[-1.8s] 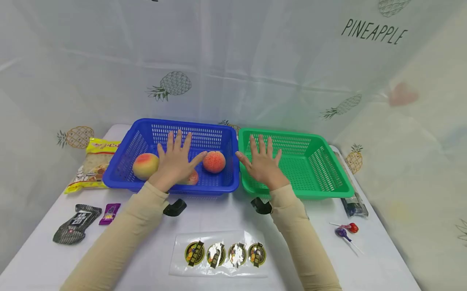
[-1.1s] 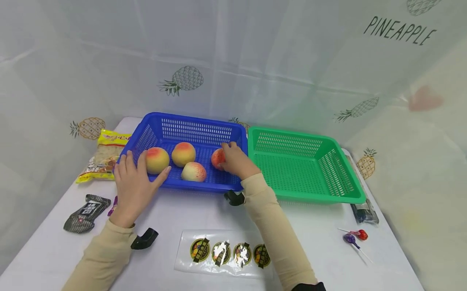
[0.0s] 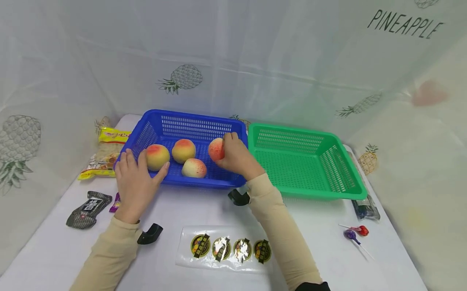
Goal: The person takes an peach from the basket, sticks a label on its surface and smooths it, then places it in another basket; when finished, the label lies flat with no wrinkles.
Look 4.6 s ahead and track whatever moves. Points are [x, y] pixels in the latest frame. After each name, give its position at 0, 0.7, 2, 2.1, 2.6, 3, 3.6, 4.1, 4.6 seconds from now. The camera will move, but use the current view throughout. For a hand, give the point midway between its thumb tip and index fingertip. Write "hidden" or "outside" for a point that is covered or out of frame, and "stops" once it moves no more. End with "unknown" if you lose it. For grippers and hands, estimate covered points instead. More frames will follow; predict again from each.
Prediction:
red speckled peach: [217, 150] [251, 196] [243, 205] stops
white label backing sheet: [223, 248] [223, 248] [223, 248] [223, 248] [223, 248] [228, 250] [255, 240] [250, 228] [238, 234]
round black and gold label: [200, 245] [200, 245] [200, 245] [200, 245] [200, 245] [204, 246] [230, 232] [240, 229] [241, 226]
right hand: [220, 151] [250, 195] [245, 207] [246, 207] [246, 210] [263, 210] [229, 247] [240, 244] [248, 237]

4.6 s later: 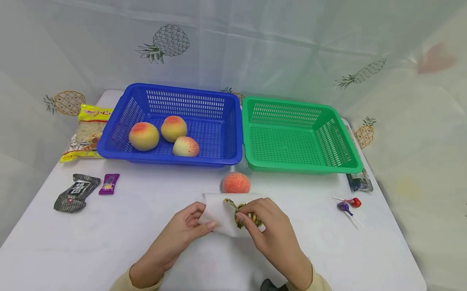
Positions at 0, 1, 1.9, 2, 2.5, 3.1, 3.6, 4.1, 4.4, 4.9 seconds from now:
red speckled peach: [236, 184] [236, 184] [240, 190] [239, 193] [232, 196] [229, 202] [227, 206] [222, 197] [225, 202] [226, 206]
white label backing sheet: [231, 214] [216, 236] [215, 240] stops
round black and gold label: [234, 206] [262, 190] [271, 187] [273, 186] [247, 186] [243, 193] [243, 194] [234, 197] [240, 202] [237, 206]
left hand: [214, 221] [199, 210] [244, 192] [243, 193] [235, 196] [234, 203] [230, 198] [228, 191] [227, 195] [226, 195]
right hand: [240, 219] [273, 196] [280, 192] [281, 191] [257, 195] [239, 207] [234, 216] [249, 193] [237, 197] [243, 200]

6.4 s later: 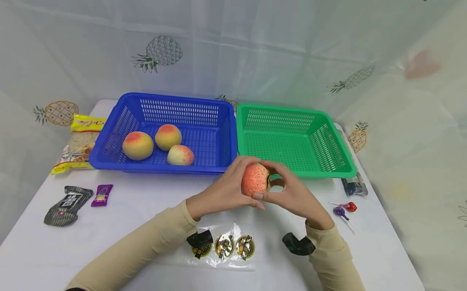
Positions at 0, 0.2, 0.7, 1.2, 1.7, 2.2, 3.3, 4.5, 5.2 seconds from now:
red speckled peach: [255, 180] [272, 158] [263, 127] [255, 134] stops
cream and red speckled peach: [180, 156] [180, 156] [180, 156] [180, 156] [180, 156] [180, 156] [177, 156] [225, 198] [222, 197]
round black and gold label: [269, 182] [286, 160] [272, 134] hidden hidden hidden [260, 138] stops
left hand: [263, 185] [262, 175] [254, 179] [256, 181] [234, 179] [125, 158] [120, 159] [119, 158] [128, 174]
right hand: [259, 179] [276, 157] [265, 124] [259, 131] [261, 130] [233, 125] [177, 159] [228, 201] [223, 200]

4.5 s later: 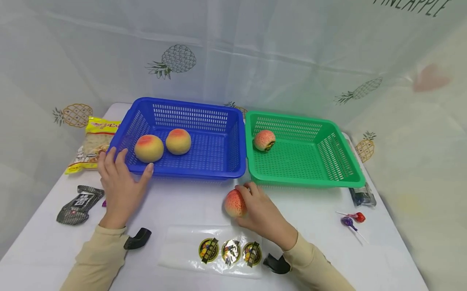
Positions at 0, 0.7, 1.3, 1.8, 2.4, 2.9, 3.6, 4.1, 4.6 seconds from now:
white label backing sheet: [212, 251] [212, 251] [212, 251] [226, 228] [234, 221] [231, 224] [225, 238] stops
round black and gold label: [209, 250] [209, 250] [209, 250] [226, 225] [240, 221] [239, 216] [261, 205] [258, 198] [255, 190]
left hand: [133, 160] [142, 175] [185, 229] [198, 224] [211, 216] [209, 219] [174, 234] [241, 203] [245, 201]
right hand: [237, 206] [232, 204] [238, 205] [237, 230] [237, 234] [246, 226] [269, 208] [265, 201] [264, 201]

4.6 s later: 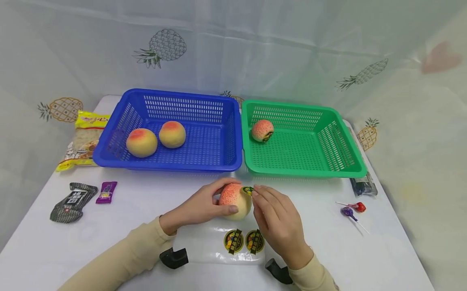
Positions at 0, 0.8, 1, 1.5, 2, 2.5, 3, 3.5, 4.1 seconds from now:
cream and red speckled peach: [235, 201] [233, 208] [234, 209] [235, 203] [237, 200] [235, 208] [241, 201] [262, 147] [274, 154]
round black and gold label: [248, 190] [245, 206] [247, 202] [249, 198] [248, 198] [246, 207] [249, 200] [275, 147] hidden
left hand: [241, 198] [239, 202] [239, 199] [236, 189] [242, 195] [240, 201] [245, 195] [269, 148] [283, 154]
right hand: [258, 200] [238, 220] [236, 221] [235, 224] [251, 188] [249, 198] [272, 187] [370, 157] [362, 156]

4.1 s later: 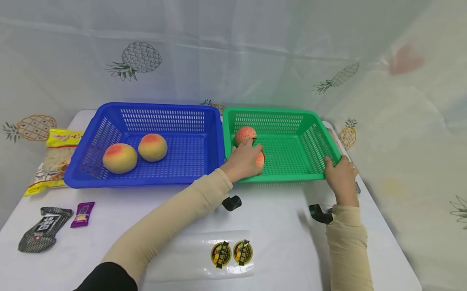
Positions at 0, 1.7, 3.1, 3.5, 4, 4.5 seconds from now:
cream and red speckled peach: [256, 160] [245, 166] stops
yellow peach with red blush: [153, 147] [153, 147] [147, 146] [154, 148] [199, 212] [201, 213]
left hand: [265, 160] [103, 163] [89, 173] stops
right hand: [341, 157] [327, 138] [144, 144] [154, 149] [197, 213] [202, 214]

